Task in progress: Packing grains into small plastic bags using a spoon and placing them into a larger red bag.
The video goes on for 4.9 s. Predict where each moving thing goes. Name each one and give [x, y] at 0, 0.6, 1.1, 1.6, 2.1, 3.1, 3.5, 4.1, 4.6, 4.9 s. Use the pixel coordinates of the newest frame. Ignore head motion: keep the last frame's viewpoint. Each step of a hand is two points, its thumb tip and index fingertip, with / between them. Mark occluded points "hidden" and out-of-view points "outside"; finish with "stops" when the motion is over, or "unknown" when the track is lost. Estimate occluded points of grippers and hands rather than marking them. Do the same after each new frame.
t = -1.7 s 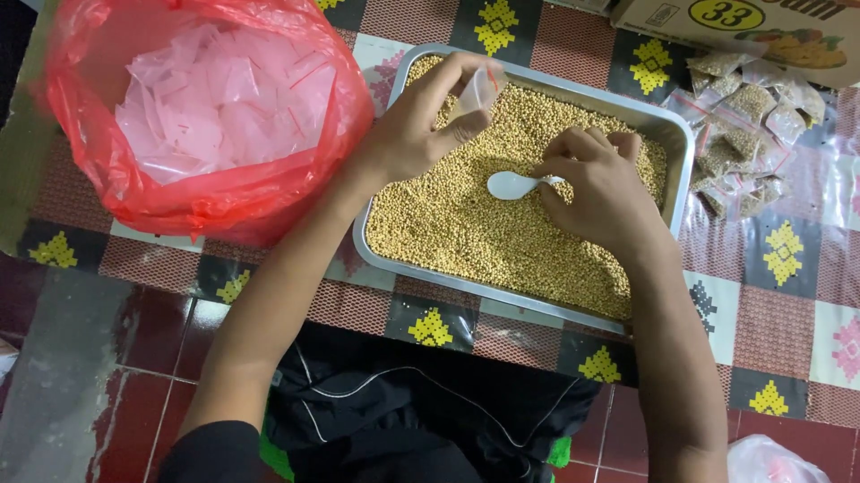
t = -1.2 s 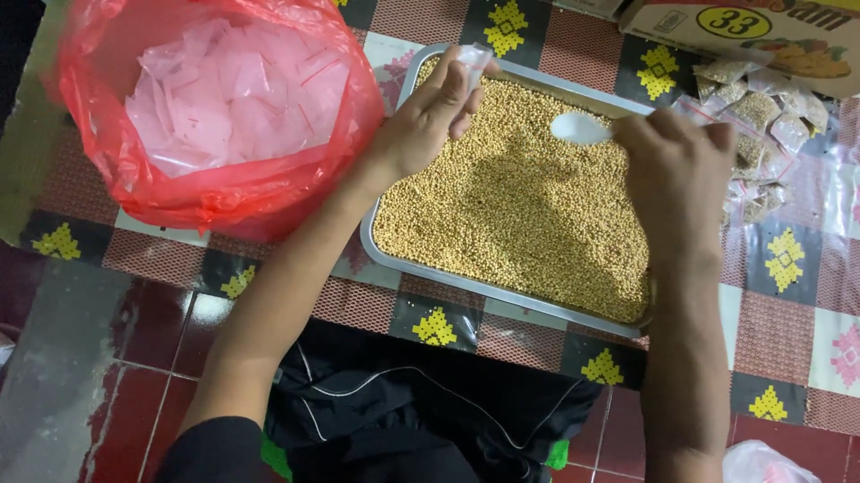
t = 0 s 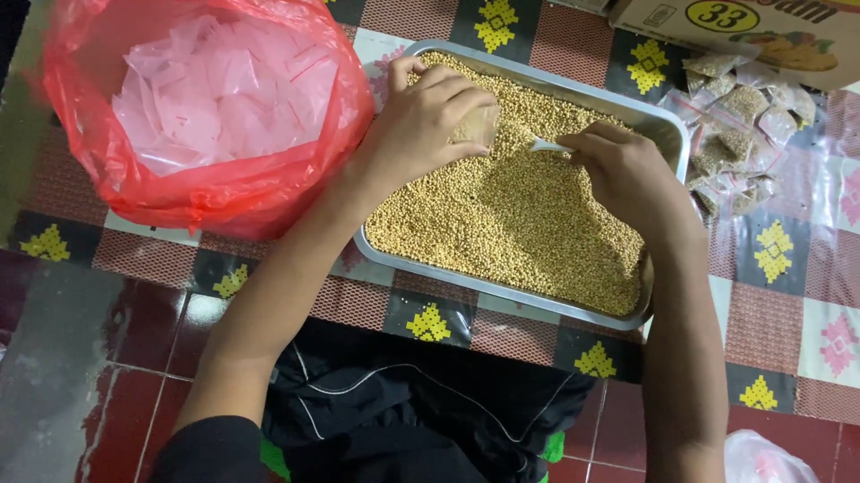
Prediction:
white plastic spoon: [547, 145] [557, 135] [532, 94] [520, 134] [573, 137] [544, 186] stops
small clear zip bag: [476, 126] [493, 132] [483, 115] [459, 85] [489, 133] [486, 149] [516, 146] [504, 156] [545, 131] [705, 78]
left hand: [484, 156]/[495, 98] [513, 170]/[509, 116] [510, 142]/[498, 94] [441, 53]/[477, 26] [503, 163]/[518, 92] [483, 126]/[535, 84] [517, 189]/[537, 135] [515, 157]/[515, 135] [524, 157]/[532, 102] [517, 152]/[533, 98]
right hand: [580, 158]/[556, 139] [611, 139]/[574, 126] [610, 47]/[570, 81] [582, 136]/[526, 126] [630, 136]/[596, 130] [521, 135]/[530, 118] [562, 134]/[552, 141] [516, 143]/[526, 136] [568, 116]/[567, 111] [796, 81]/[797, 70]

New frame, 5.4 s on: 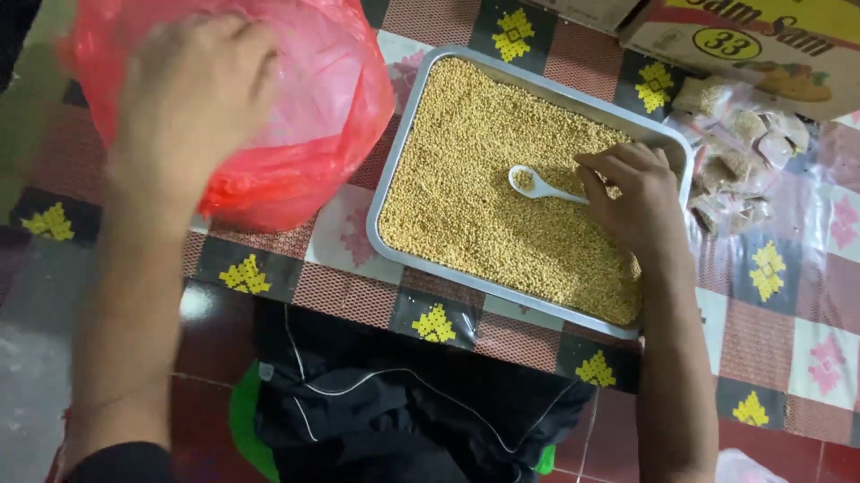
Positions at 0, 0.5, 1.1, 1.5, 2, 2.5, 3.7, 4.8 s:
white plastic spoon: [552, 192] [552, 192] [552, 192] [552, 192] [552, 192] [552, 192] [551, 187] [553, 166]
small clear zip bag: hidden hidden [587, 105] [537, 137] [535, 155] [534, 153] [492, 107] [486, 137]
left hand: [274, 59]/[255, 57] [254, 77]/outside [589, 110]/[584, 104] [557, 149]/[558, 108] [548, 182]/[551, 151] [538, 165]/[552, 170] [493, 88]/[516, 123] [493, 161]/[499, 121]
right hand: [579, 170]/[575, 161] [591, 169]/[586, 163] [545, 138]/[563, 130] [561, 134]/[567, 139] [574, 131]/[559, 149] [552, 157]/[549, 136] [554, 202]/[554, 189] [587, 164]/[568, 156]

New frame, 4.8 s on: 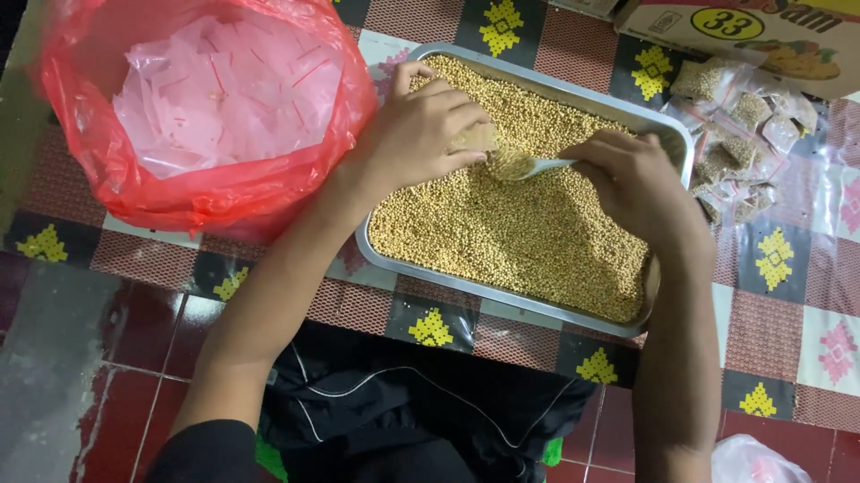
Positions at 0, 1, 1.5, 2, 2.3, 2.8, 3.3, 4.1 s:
white plastic spoon: [544, 165] [560, 145] [547, 130] [533, 183] stops
small clear zip bag: [474, 138] [489, 155] [505, 149] [506, 117] [505, 143] [506, 152] [505, 150] [505, 167]
left hand: [482, 162]/[487, 121] [506, 178]/[503, 145] [512, 176]/[507, 146] [494, 117]/[517, 80] [494, 143]/[529, 98] [491, 144]/[521, 102] [495, 150]/[518, 125] [523, 165]/[502, 158]
right hand: [578, 162]/[559, 154] [620, 137]/[585, 131] [627, 97]/[604, 124] [563, 171]/[554, 149] [514, 146]/[524, 130] [519, 140]/[523, 134] [506, 148]/[512, 137] [525, 150]/[516, 161]

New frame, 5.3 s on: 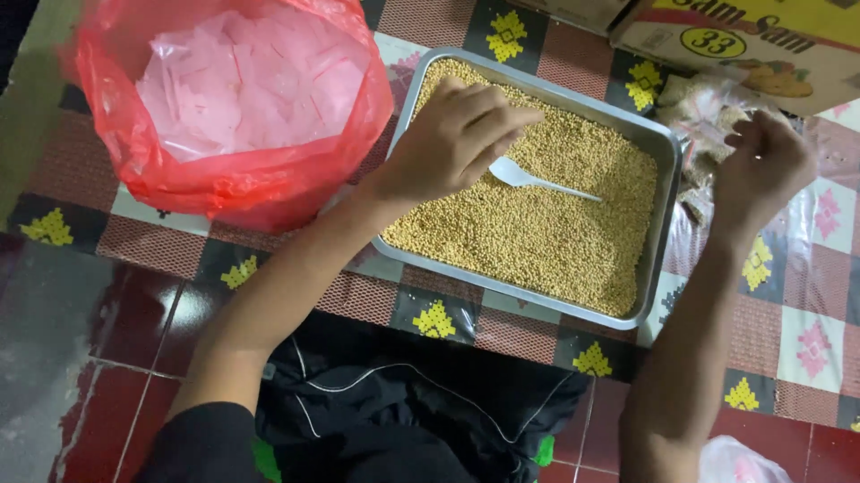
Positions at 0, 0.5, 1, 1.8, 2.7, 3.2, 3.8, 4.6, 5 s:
small clear zip bag: hidden hidden hidden [546, 142] [538, 152] [544, 169] [543, 138] [527, 155] [518, 157]
left hand: [515, 128]/[536, 118] [222, 63]/[256, 0] [228, 72]/[223, 59] [541, 135]/[545, 101] [538, 177]/[545, 160] [543, 169]/[574, 127] [552, 169]/[546, 92] [543, 172]/[550, 114] [527, 181]/[544, 117]
right hand: [758, 128]/[740, 110] [582, 174]/[570, 161] [595, 164]/[582, 163] [575, 140]/[576, 136] [591, 140]/[565, 144] [538, 167]/[539, 165] [555, 154]/[557, 138] [535, 182]/[520, 157] [533, 189]/[520, 146]

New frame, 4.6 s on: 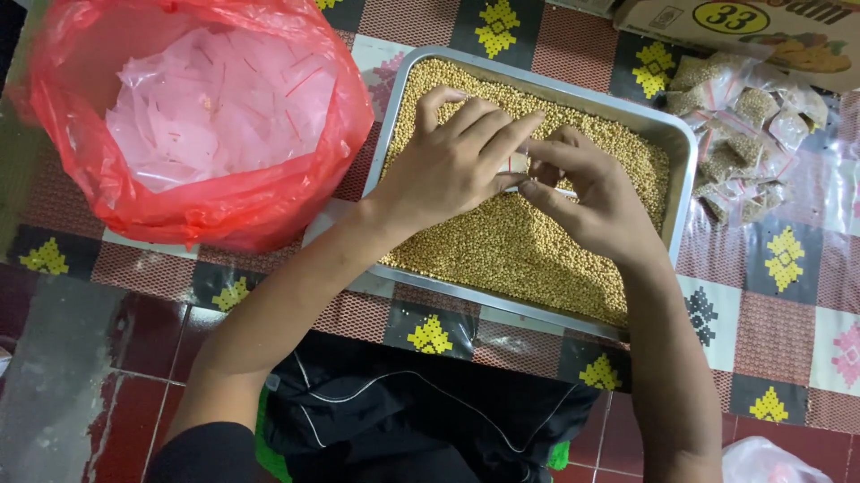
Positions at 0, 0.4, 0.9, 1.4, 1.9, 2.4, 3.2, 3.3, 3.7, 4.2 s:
white plastic spoon: [516, 188] [516, 188] [516, 188] [526, 187] [586, 119] [518, 131] [559, 144] [555, 144] [547, 153] [547, 135]
small clear zip bag: [515, 161] [506, 163] [496, 151] [471, 117] [468, 103] [469, 122] [487, 137] [484, 139] [486, 146] [492, 145]
left hand: [534, 177]/[536, 115] [519, 186]/[530, 118] [505, 184]/[524, 128] [494, 145]/[494, 92] [495, 123]/[487, 76] [478, 144]/[488, 94] [501, 151]/[517, 87] [506, 153]/[515, 82] [476, 144]/[514, 82] [498, 159]/[513, 78]
right hand: [522, 191]/[507, 163] [520, 199]/[507, 151] [528, 186]/[516, 147] [542, 198]/[541, 188] [618, 115]/[617, 110] [544, 133]/[532, 129] [601, 142]/[591, 134] [605, 138]/[589, 132] [594, 145]/[577, 140] [593, 129]/[576, 125]

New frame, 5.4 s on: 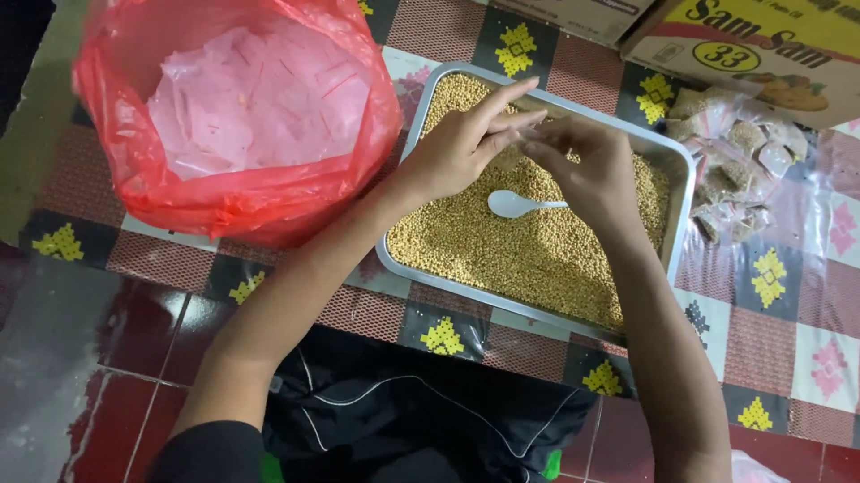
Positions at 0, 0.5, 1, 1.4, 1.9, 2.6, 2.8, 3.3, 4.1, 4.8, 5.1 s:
small clear zip bag: [519, 137] [517, 154] [529, 153] [743, 95] hidden hidden hidden hidden hidden hidden hidden
small clear zip bag: hidden hidden hidden hidden hidden hidden [275, 130] [567, 141] [569, 152] [557, 174] [548, 165]
left hand: [514, 139]/[531, 80] [514, 151]/[516, 146] [536, 173]/[532, 140] [530, 153]/[531, 138] [320, 55]/[308, 74] [234, 74]/[257, 52] [298, 101]/[312, 88] [578, 174]/[585, 112] [556, 165]/[538, 171] [561, 194]/[567, 148] [557, 187]/[565, 145]
right hand: [521, 149]/[524, 139] [525, 153]/[530, 149] [552, 144]/[549, 143] [791, 95]/[797, 85] [593, 171]/[586, 169] [585, 178]/[582, 179] [586, 176]/[586, 178] [583, 144]/[592, 142] [580, 156]/[592, 152] [557, 182]/[568, 187] [580, 167]/[585, 160]

